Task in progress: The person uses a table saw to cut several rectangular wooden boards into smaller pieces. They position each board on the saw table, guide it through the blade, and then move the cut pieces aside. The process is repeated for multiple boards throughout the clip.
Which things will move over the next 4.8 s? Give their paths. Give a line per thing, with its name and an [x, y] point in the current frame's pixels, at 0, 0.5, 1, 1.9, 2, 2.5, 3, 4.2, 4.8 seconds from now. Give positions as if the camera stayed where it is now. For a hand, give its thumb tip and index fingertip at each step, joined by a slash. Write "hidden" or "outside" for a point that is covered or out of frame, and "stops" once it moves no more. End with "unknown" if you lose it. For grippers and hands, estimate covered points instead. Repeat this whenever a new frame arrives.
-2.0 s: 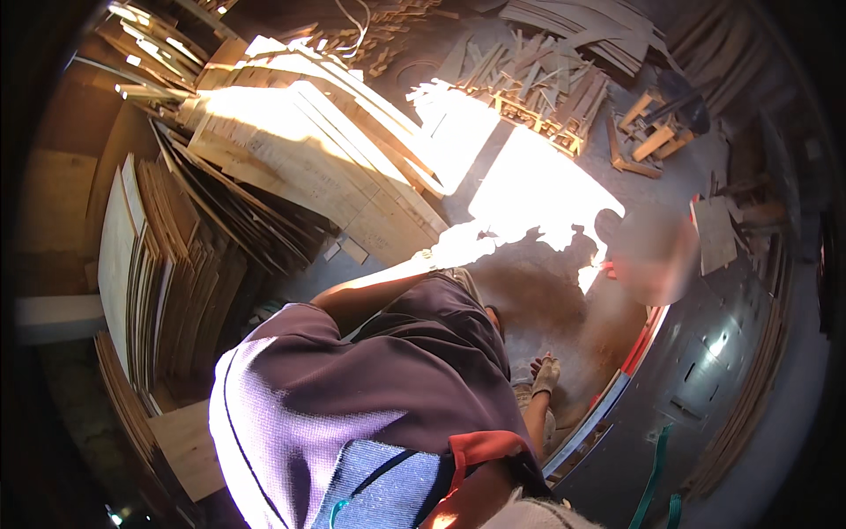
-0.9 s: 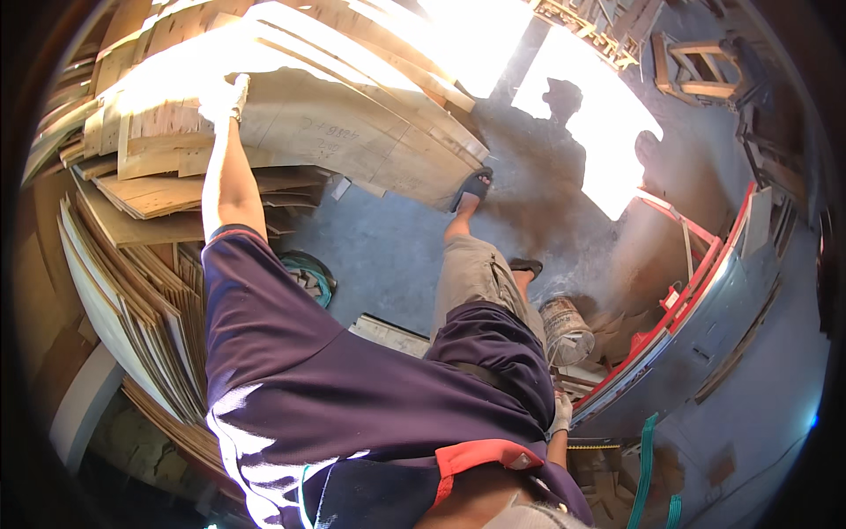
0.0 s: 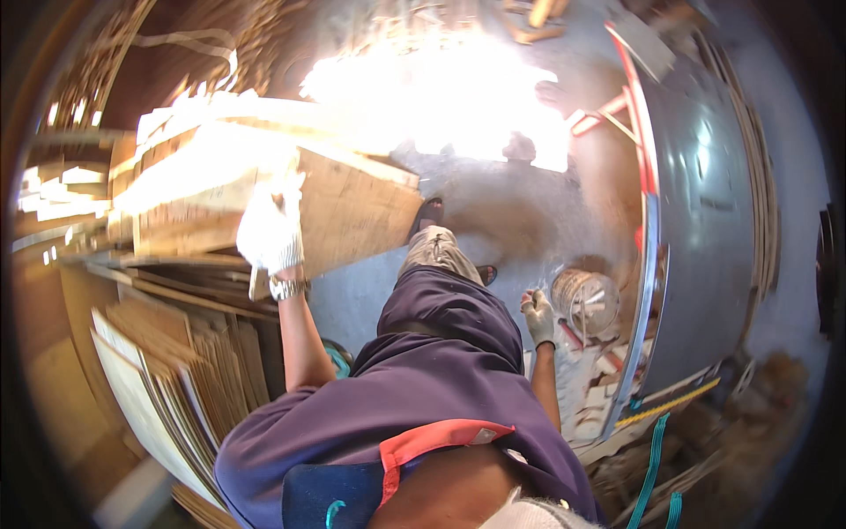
long plywood board with handwriting: [341, 212] [487, 267] [541, 189] [649, 209] [658, 216] [708, 248] [692, 253] [691, 264] [701, 256]
left hand: [294, 185]/[281, 195] [377, 232]/[356, 203] outside [601, 56]/[587, 60] [614, 67]/[600, 71] [669, 111]/[654, 102] [616, 155]/[636, 143] [635, 159]/[655, 151] [639, 168]/[653, 155]
right hand: [526, 298]/[528, 294] [511, 294]/[533, 283] [539, 250]/[560, 244] [638, 316]/[633, 340] [641, 317]/[634, 341] [696, 321]/[696, 338] [625, 248]/[648, 265] unknown

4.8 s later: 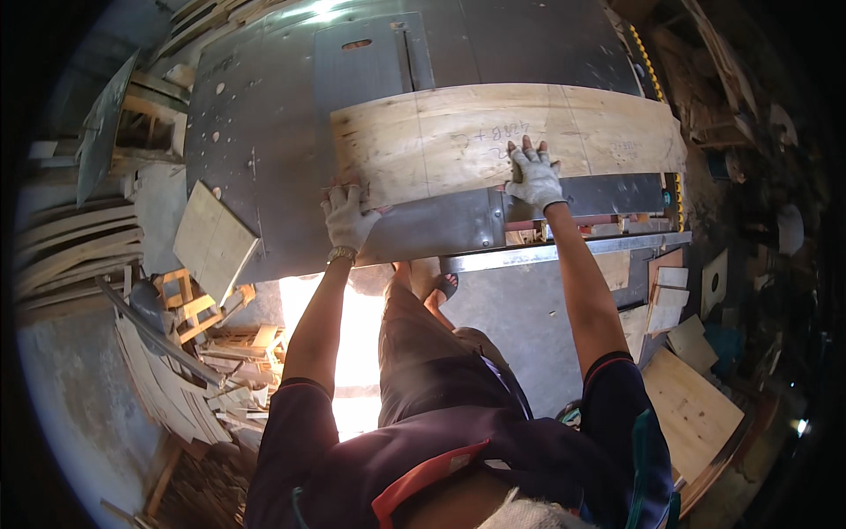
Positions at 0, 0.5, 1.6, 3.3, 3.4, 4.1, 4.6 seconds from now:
long plywood board with handwriting: [509, 135] [500, 125] [496, 118] [501, 119] [500, 118] stops
left hand: [382, 210]/[355, 186] [385, 201]/[359, 185] [384, 194]/[358, 174] [384, 195]/[358, 176] [384, 195]/[358, 175] [386, 189]/[357, 169] [386, 188]/[356, 160]
right hand: [502, 190]/[510, 146] [503, 182]/[512, 139] [504, 173]/[510, 129] stops

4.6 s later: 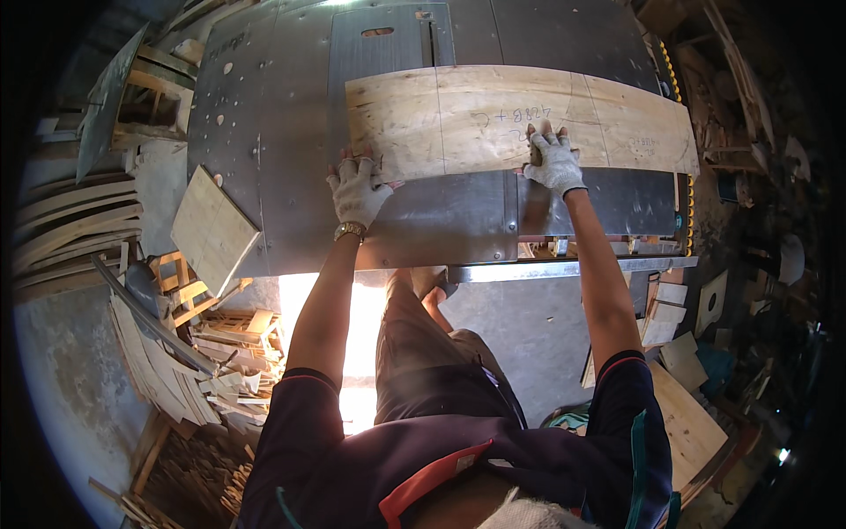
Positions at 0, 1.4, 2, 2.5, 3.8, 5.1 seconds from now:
long plywood board with handwriting: [524, 118] [523, 110] [523, 106] [522, 103] [518, 92] [515, 76]
left hand: [397, 184]/[368, 152] [391, 175]/[367, 150] [391, 170]/[364, 133] [390, 166]/[364, 131] [390, 156]/[364, 121] [390, 136]/[364, 108]
right hand: [520, 176]/[532, 131] [517, 167]/[528, 121] [515, 162]/[527, 115] [515, 159]/[525, 112] [515, 150]/[527, 106] [515, 132]/[527, 90]

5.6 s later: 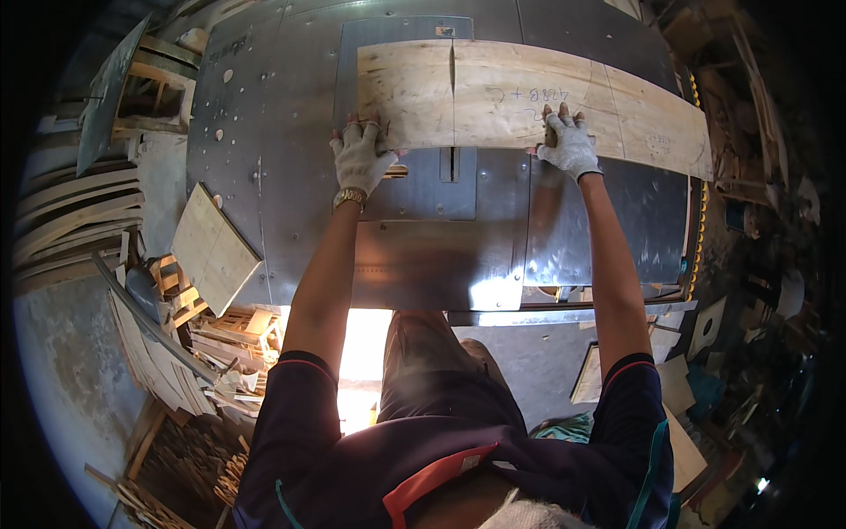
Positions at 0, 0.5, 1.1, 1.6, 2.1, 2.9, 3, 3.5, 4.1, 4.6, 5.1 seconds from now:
long plywood board with handwriting: [537, 97] [535, 91] [534, 86] [533, 81] [533, 74] [577, 74] [585, 78] [575, 84] [624, 171] [625, 176] [630, 177]
short rectangular plywood piece: hidden hidden hidden hidden hidden [395, 50] [390, 40] [387, 52] [362, 229] [370, 242] [272, 229]
left hand: [398, 153]/[374, 120] [401, 147]/[372, 107] [403, 141]/[374, 102] [401, 134]/[374, 96] [400, 127]/[375, 88] [381, 107]/[360, 76] [363, 95]/[349, 64] [388, 16]/[377, 5] [365, 201]/[352, 170] [353, 257]/[328, 261] [255, 240]/[254, 245]

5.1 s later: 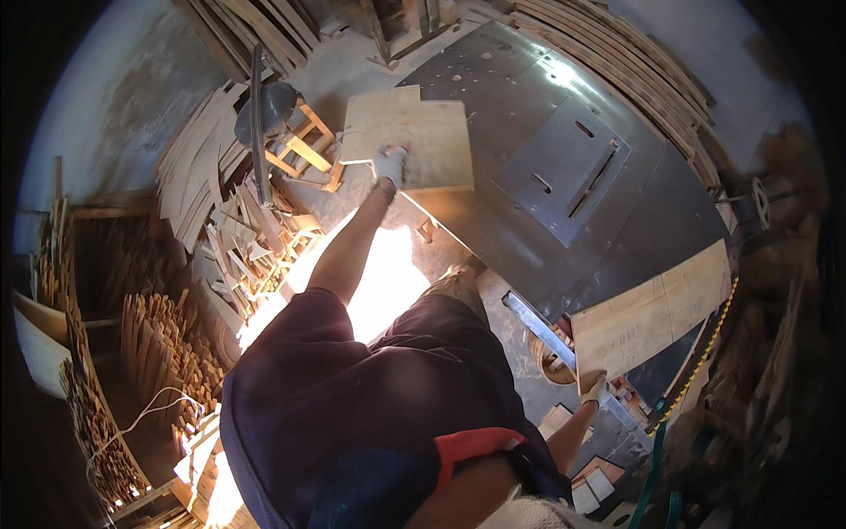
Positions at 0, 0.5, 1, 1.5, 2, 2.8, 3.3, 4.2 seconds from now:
long plywood board with handwriting: [656, 317] [627, 313] [556, 263] [552, 246] [557, 241] [572, 216] stops
short rectangular plywood piece: [430, 148] [383, 123] stops
left hand: [405, 145]/[398, 148] [492, 260]/[489, 270] [428, 233]/[427, 242] [445, 168]/[437, 139] [487, 243]/[498, 202] [510, 213]/[518, 175] stops
right hand: [606, 370]/[604, 372] [565, 363]/[562, 360] [593, 299]/[584, 284] [538, 304]/[550, 301] [553, 306]/[575, 284] [566, 278]/[591, 263] stops

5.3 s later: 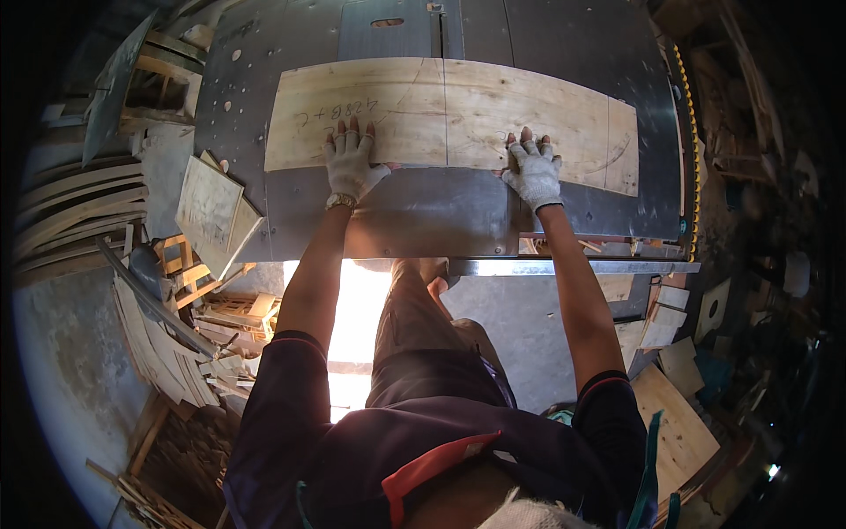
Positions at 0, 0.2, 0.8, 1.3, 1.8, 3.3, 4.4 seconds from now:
long plywood board with handwriting: [455, 114] [455, 111] [454, 107] [454, 101] [453, 96] [455, 76] [453, 68]
left hand: [395, 165]/[368, 125] [394, 164]/[369, 123] [395, 158]/[371, 118] [393, 150]/[371, 111] [392, 145]/[370, 106] [390, 124]/[370, 85] [391, 114]/[369, 74]
right hand: [499, 177]/[511, 144] [499, 175]/[512, 141] [500, 169]/[514, 136] [498, 164]/[512, 129] [499, 158]/[511, 123] [500, 136]/[511, 103] [498, 126]/[509, 92]

